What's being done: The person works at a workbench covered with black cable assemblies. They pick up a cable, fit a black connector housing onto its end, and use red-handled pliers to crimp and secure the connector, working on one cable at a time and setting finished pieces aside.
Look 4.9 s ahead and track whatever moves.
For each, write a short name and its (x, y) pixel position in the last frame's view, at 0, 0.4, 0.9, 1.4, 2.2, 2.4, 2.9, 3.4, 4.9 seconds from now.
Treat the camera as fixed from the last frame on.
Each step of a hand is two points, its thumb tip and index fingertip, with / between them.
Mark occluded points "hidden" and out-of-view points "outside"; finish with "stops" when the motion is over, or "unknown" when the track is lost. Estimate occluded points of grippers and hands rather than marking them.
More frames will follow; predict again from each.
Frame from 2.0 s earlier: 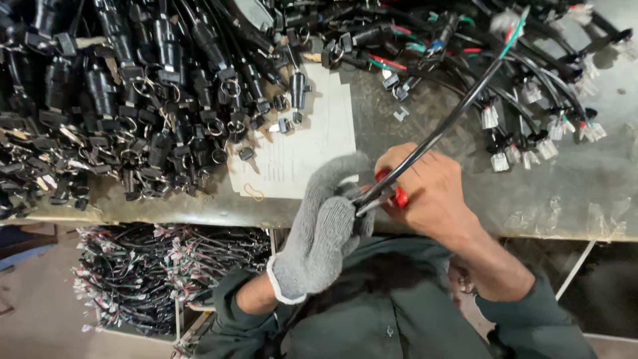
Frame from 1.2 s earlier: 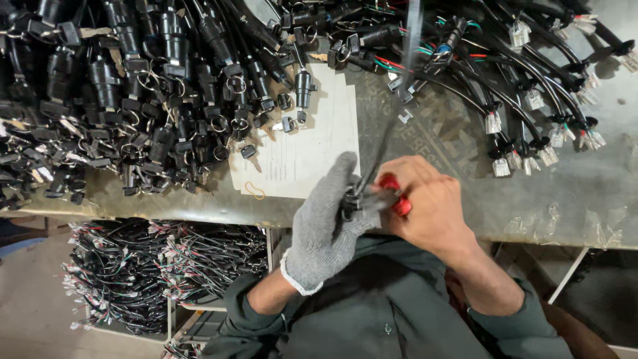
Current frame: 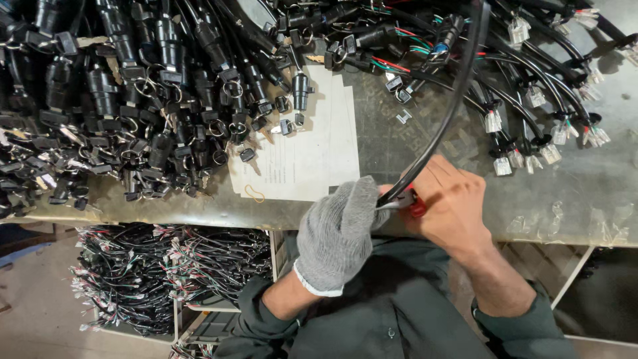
red-handled pliers: (412, 201) (400, 209) (406, 202) (396, 163) (416, 151) stops
black ignition switch cable: (449, 118) (450, 114) (475, 158) (204, 76) hidden hidden hidden hidden hidden
black ignition switch cable: hidden hidden hidden hidden (423, 147) (399, 159) (315, 261) (461, 330) (277, 142)
left hand: (372, 215)/(366, 178) (366, 211)/(370, 165) (389, 249)/(392, 181) (232, 162)/(195, 134) (375, 222)/(376, 172) (376, 232)/(368, 200) (256, 262)/(289, 235) (442, 329)/(447, 308) (382, 201)/(361, 153)
right hand: (388, 196)/(406, 184) (383, 216)/(400, 192) (362, 194)/(387, 188) (373, 175)/(399, 130) (416, 167)/(440, 169) (410, 169)/(381, 176) (335, 269)/(346, 259) (552, 311)/(483, 319) (400, 198)/(388, 167)

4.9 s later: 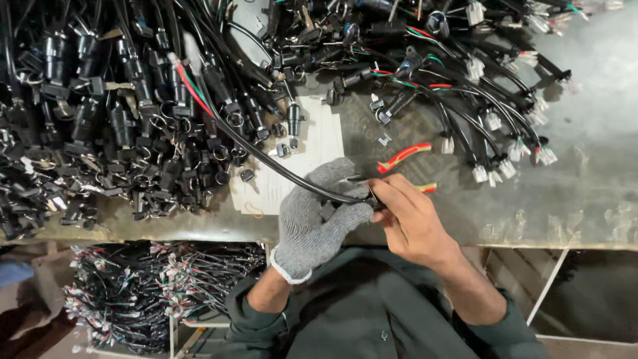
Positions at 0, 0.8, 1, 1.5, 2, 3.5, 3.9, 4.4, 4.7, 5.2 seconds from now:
red-handled pliers: (395, 168) (395, 168) (395, 168) (395, 168) (404, 163) (380, 202) (371, 199) (381, 207) (375, 200) (371, 195)
black ignition switch cable: (274, 165) (305, 144) (285, 221) (305, 130) (382, 114) (394, 132) (387, 128) (416, 142) (383, 129) (428, 161)
left hand: (366, 215)/(348, 173) (383, 219)/(390, 186) (371, 253)/(381, 227) (346, 186)/(352, 164) (347, 197)/(351, 174) (337, 216)/(337, 180) (348, 209)/(334, 162) (361, 243)/(364, 189) (351, 209)/(341, 159) (367, 251)/(374, 195)
right hand: (384, 212)/(372, 185) (381, 201)/(370, 192) (377, 242)/(349, 217) (355, 199)/(366, 170) (379, 188)/(392, 168) (377, 205)/(386, 195) (357, 204)/(372, 191) (345, 202)/(362, 196) (364, 207)/(375, 191) (346, 191)/(367, 191)

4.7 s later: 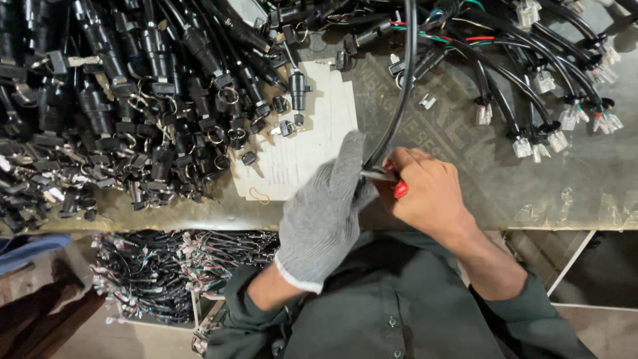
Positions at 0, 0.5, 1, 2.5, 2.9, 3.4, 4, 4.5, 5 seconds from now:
red-handled pliers: (395, 179) (393, 176) (407, 177) (417, 137) stops
black ignition switch cable: (405, 95) (461, 132) (424, 86) hidden hidden hidden hidden hidden hidden
black ignition switch cable: hidden hidden hidden (451, 56) (474, 107) (338, 199) (438, 284) (505, 93) (273, 165)
left hand: (368, 193)/(355, 134) (388, 242)/(395, 176) (380, 198)/(372, 137) (305, 129)/(293, 89) (405, 222)/(413, 161) (361, 202)/(362, 176) (408, 271)/(414, 243) (365, 174)/(380, 150) (368, 196)/(338, 150)
right hand: (381, 186)/(394, 167) (361, 170)/(386, 170) (392, 180)/(405, 166) (474, 69)/(465, 64) (483, 116)/(514, 91) (366, 219)/(363, 214) (496, 318)/(420, 260) (511, 112)/(492, 105) (388, 187)/(380, 158)

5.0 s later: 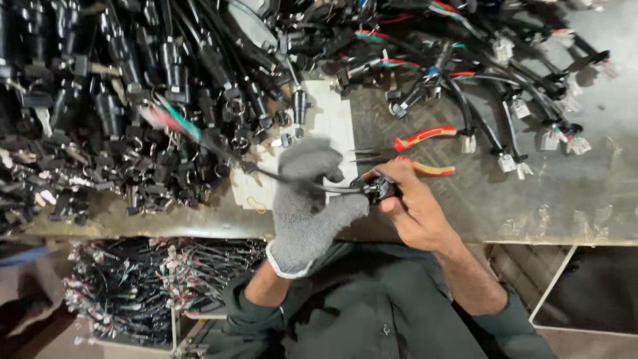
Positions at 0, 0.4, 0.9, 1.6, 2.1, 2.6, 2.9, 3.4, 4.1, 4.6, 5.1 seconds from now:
red-handled pliers: (409, 154) (409, 154) (409, 154) (409, 154) (401, 153) (396, 182) (392, 190) (379, 190) (386, 198) (395, 205) (387, 164)
black ignition switch cable: (274, 176) (286, 142) (309, 130) (311, 126) (329, 102) (430, 129) (425, 128) (387, 121) (415, 124) (435, 132) (247, 90)
left hand: (364, 206)/(337, 163) (367, 205)/(353, 144) (375, 201)/(366, 167) (370, 206)/(379, 198) (340, 177)/(349, 159) (350, 212)/(348, 171) (352, 222)/(348, 175) (367, 217)/(343, 166) (357, 213)/(349, 157) (375, 241)/(378, 185) (259, 159)/(232, 113)
right hand: (381, 200)/(375, 173) (385, 197)/(377, 172) (383, 200)/(373, 197) (371, 212)/(353, 202) (374, 187)/(398, 141) (388, 190)/(381, 170) (361, 183)/(387, 176) (369, 198)/(372, 173) (370, 200)/(389, 187) (364, 209)/(376, 193) (368, 192)/(393, 151)

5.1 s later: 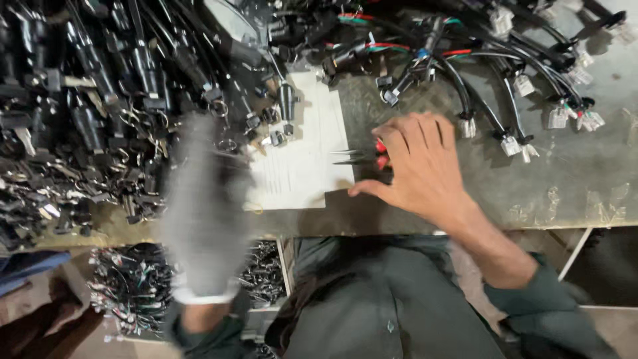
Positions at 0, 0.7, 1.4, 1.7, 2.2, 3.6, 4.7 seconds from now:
red-handled pliers: (381, 155) (396, 147) stops
black ignition switch cable: hidden (423, 231) (383, 199) (322, 215) (328, 199) (303, 179) (294, 134)
left hand: (244, 160)/(210, 115) (358, 204)/(334, 163) (363, 218)/(369, 201) (248, 190)/(282, 190) (330, 215)/(333, 201) (361, 199)/(362, 178) (374, 195)/(351, 144)
right hand: (366, 184)/(388, 140) (506, 180)/(493, 159) (386, 242)/(369, 235) (337, 216)/(343, 205) (358, 213)/(349, 188) (368, 210)/(375, 163) (384, 180)/(383, 177)

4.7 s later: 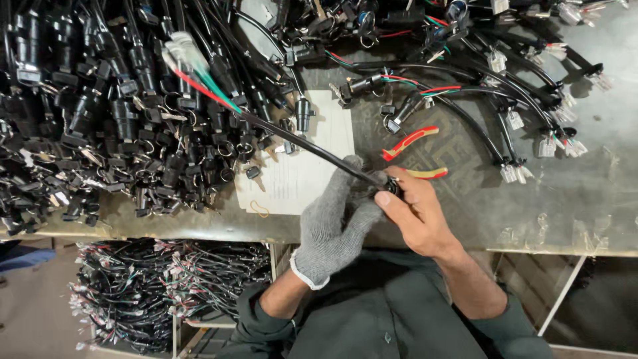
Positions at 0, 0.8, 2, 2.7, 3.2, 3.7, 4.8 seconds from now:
red-handled pliers: (403, 161) (403, 161) (401, 200) (400, 206) (397, 215) (405, 213) (413, 165)
black ignition switch cable: (304, 145) (291, 173) (426, 133) (405, 129) (414, 129) (451, 143) (128, 87)
left hand: (373, 204)/(356, 157) (377, 233)/(380, 231) (366, 225)/(358, 185) (375, 228)/(356, 182) (361, 220)/(367, 184) (382, 251)/(388, 194) (176, 146)/(136, 115)
right hand: (382, 194)/(381, 192) (383, 236)/(358, 214) (391, 201)/(393, 176) (389, 210)/(402, 195) (380, 222)/(396, 203) (383, 215)/(381, 196) (417, 145)/(435, 115)

